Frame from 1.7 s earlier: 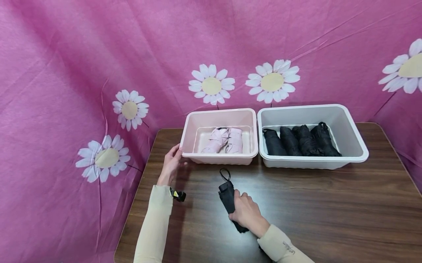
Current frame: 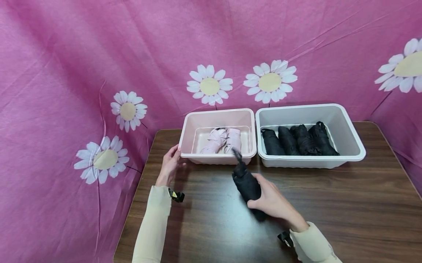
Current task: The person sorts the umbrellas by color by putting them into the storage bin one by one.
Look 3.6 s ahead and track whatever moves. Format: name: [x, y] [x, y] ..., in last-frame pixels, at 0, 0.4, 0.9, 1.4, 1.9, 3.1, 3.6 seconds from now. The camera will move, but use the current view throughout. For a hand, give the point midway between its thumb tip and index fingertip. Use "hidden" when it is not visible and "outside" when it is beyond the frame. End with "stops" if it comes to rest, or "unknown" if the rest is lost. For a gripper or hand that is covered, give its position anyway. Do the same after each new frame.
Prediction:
black folded umbrella: [250, 191] [264, 173] [284, 156] [300, 141] [308, 127] [290, 127] [270, 141]
right hand: [255, 190] [269, 174] [287, 158] [302, 141] [308, 128] [299, 121] [298, 126]

